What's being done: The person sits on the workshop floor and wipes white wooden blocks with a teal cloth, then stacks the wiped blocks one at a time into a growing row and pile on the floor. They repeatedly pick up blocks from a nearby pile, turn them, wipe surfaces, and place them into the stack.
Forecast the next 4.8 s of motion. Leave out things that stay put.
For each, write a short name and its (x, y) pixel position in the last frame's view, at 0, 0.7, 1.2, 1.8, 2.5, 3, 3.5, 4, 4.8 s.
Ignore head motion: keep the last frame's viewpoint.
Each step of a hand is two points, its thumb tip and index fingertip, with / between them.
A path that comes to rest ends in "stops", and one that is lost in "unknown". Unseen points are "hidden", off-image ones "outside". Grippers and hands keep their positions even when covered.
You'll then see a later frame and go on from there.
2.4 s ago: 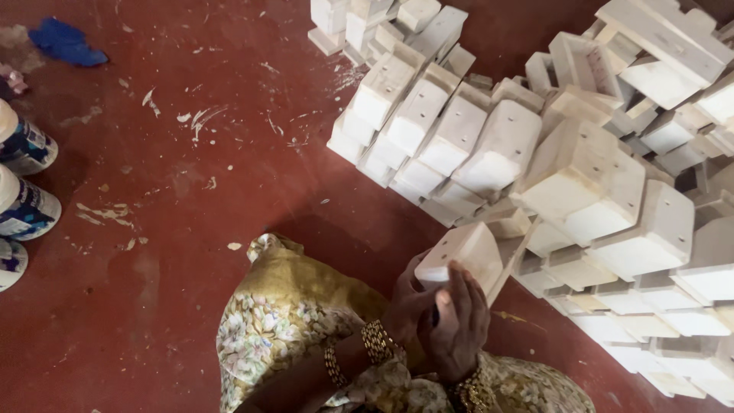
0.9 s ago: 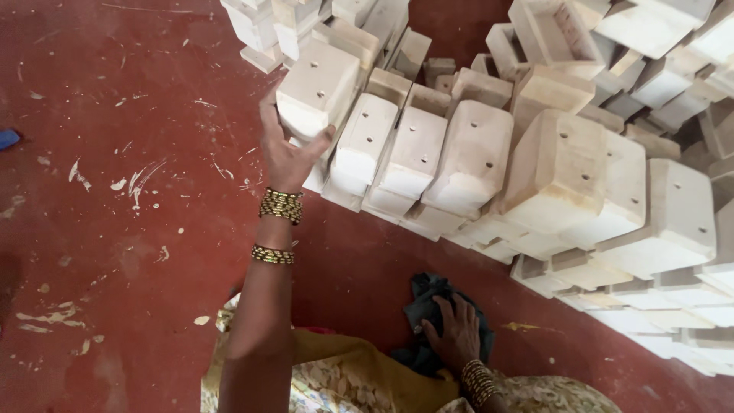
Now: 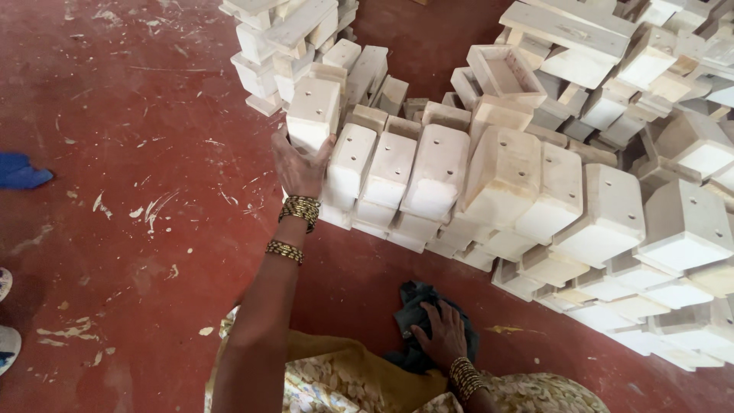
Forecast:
tan wooden block: hidden (730, 255) (726, 245) (587, 370) (421, 322) (429, 329) (406, 316) (403, 322) (387, 300)
left hand: (335, 139)/(288, 128) (436, 293)/(400, 255) (454, 330)/(443, 298) (418, 282)/(435, 263) (362, 253)/(398, 266) (356, 248)/(382, 239) (329, 290)/(404, 246) (345, 322)/(423, 270) (319, 234)/(389, 222)
right hand: (415, 328)/(426, 303) (433, 313)/(449, 293) (672, 262)/outside outside/(643, 397) (448, 366)/(458, 328) (450, 380)/(470, 339) (416, 378)/(461, 321) (419, 356)/(443, 320) (401, 362)/(435, 299)

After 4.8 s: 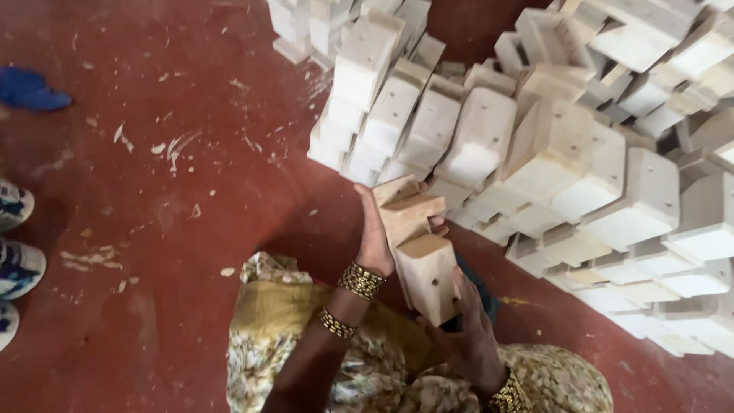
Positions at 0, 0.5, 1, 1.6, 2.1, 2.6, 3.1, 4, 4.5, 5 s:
tan wooden block: (420, 258) (432, 91) (403, 82) stops
white wooden block with two holes: (721, 218) (721, 218) (721, 218) (721, 218) (721, 218) (717, 205) (730, 219) (475, 74) (468, 75) (445, 93)
left hand: (355, 188)/(423, 184) (342, 131)/(323, 99) (346, 127)/(336, 94) (378, 163)/(357, 130) (465, 284)/(456, 246) (444, 267)/(435, 239) (397, 188)/(379, 160) (389, 176)/(366, 138) (394, 177)/(370, 137) (399, 178)/(379, 137)
right hand: (423, 318)/(465, 263) (426, 116)/(463, 85) (401, 109)/(427, 81) (472, 255)/(496, 230) (615, 292)/(659, 282) (668, 218)/outside (683, 259)/outside (467, 96)/(512, 81) (455, 92)/(499, 73) (436, 119)/(465, 95)

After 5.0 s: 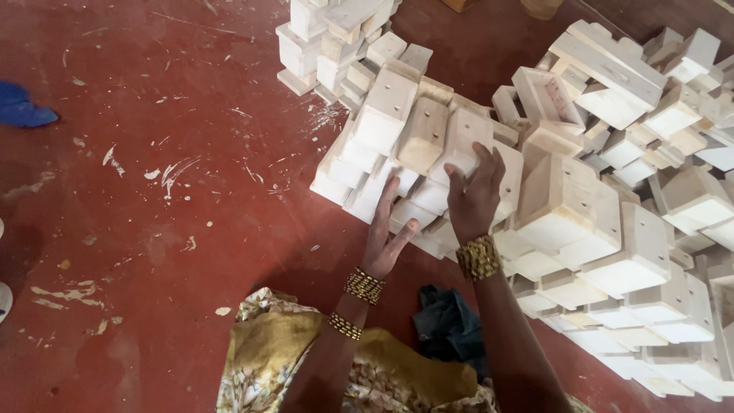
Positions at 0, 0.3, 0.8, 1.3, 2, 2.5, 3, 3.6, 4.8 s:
white wooden block with rounded corners: (697, 319) (697, 319) (697, 319) (697, 319) (697, 319) (697, 319) (695, 304) outside (528, 151)
left hand: (415, 222)/(393, 179) (412, 222)/(391, 178) (410, 221)/(391, 179) (407, 219)/(390, 179) (437, 268)/(424, 222) (457, 332)/(447, 291) (517, 346)/(507, 308) (511, 343)/(501, 302) (429, 247)/(412, 196)
right hand: (450, 166)/(479, 145) (449, 168)/(475, 149) (441, 173)/(462, 148) (414, 151)/(421, 132) (471, 306)/(484, 286) (558, 331)/(591, 331) (642, 307)/(678, 300) (719, 356)/outside (495, 174)/(545, 157)

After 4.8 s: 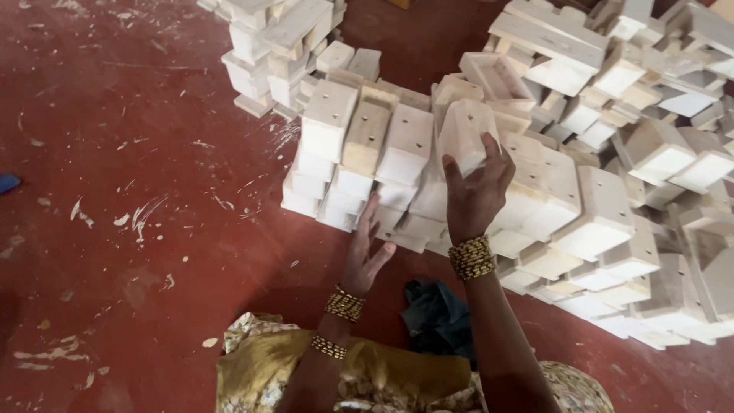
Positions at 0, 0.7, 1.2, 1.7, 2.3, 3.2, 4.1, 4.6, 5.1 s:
white wooden block with rounded corners: (468, 134) (450, 149) stops
large white wooden block: (717, 270) (717, 270) (717, 270) (717, 270) (725, 279) (657, 257) (670, 263) (679, 268) (679, 268)
small beige wooden block: (631, 247) (631, 247) (631, 247) (631, 247) (631, 247) (631, 247) (665, 221) (495, 341) (439, 330)
left hand: (393, 244)/(372, 197) (404, 253)/(383, 207) (428, 293)/(415, 245) (432, 317)/(418, 275) (426, 318)/(411, 281) (444, 327)/(429, 281) (451, 324)/(437, 277) (442, 315)/(452, 293) (411, 293)/(426, 283)
right hand: (446, 162)/(487, 138) (451, 210)/(469, 186) (532, 321)/(557, 304) (655, 314)/(710, 317) (699, 286)/outside (655, 273)/(693, 272) (673, 237)/outside (521, 368)/(543, 343) (607, 277)/(678, 272)

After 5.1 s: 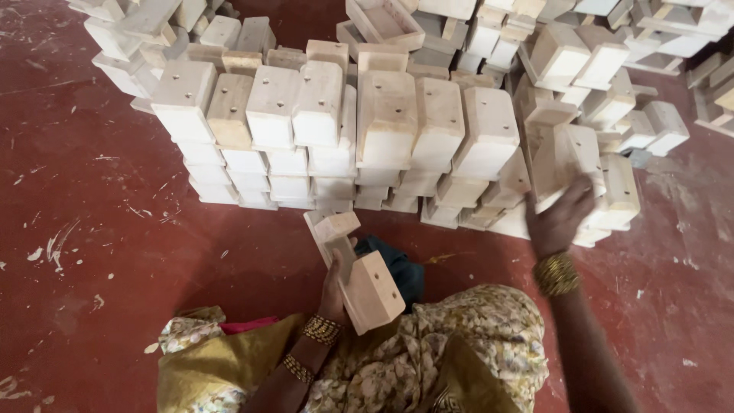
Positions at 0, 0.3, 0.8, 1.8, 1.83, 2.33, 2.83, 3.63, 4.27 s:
large white wooden block: (568, 164) (575, 163) (535, 143) (552, 154) (552, 154) (541, 150) (543, 135) (537, 149) (537, 149)
small beige wooden block: (365, 281) (367, 280) (370, 283) (370, 279) (371, 280) (372, 283) (373, 282) (371, 282) (475, 287)
left hand: (335, 253)/(357, 240) (340, 252)/(360, 243) (345, 252)/(362, 245) (349, 250)/(365, 240) (349, 250)/(365, 240) (350, 252)/(367, 245) (353, 256)/(368, 247) (346, 256)/(362, 241) (430, 257)/(447, 234)
right hand: (520, 192)/(575, 171) (569, 173)/(618, 166) (535, 151)/(566, 138) (470, 148)/(505, 117) (471, 148)/(508, 119) (544, 139)/(555, 128) (545, 130)/(545, 123) (412, 268)/(425, 226) (480, 309)/(496, 277)

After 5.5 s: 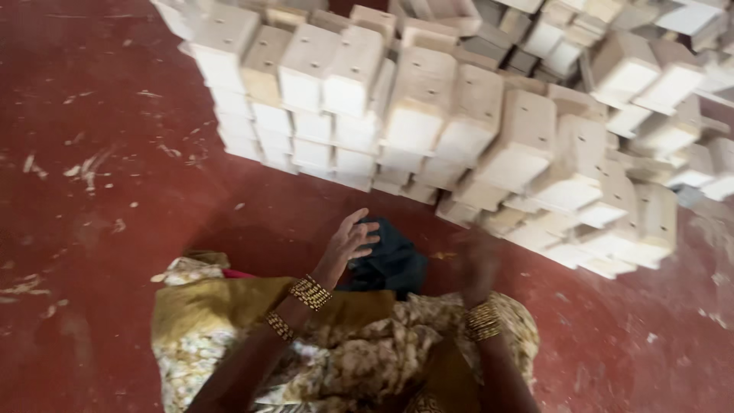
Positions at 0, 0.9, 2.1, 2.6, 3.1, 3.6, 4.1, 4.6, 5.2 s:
white wooden block with rounded corners: (353, 69) (353, 69) (353, 69) (353, 69) (357, 74) (365, 84) stops
teal cloth: (388, 259) (361, 256) (351, 258) (367, 252) (367, 252) (367, 252) (367, 252) (370, 251) (378, 267)
left hand: (360, 231)/(362, 213) (334, 229)/(366, 215) (341, 245)/(352, 240) (345, 117)/(303, 87) (367, 102)/(317, 60) (369, 99)/(310, 59) (320, 92)/(280, 48) (335, 177)/(297, 149) (340, 228)/(364, 228)
right hand: (465, 245)/(466, 223) (382, 246)/(363, 234) (407, 254)/(405, 252) (412, 254)/(411, 252) (409, 254)/(409, 252) (412, 255)/(411, 253) (412, 254)/(412, 252) (412, 252)/(428, 236) (355, 250)/(350, 242)

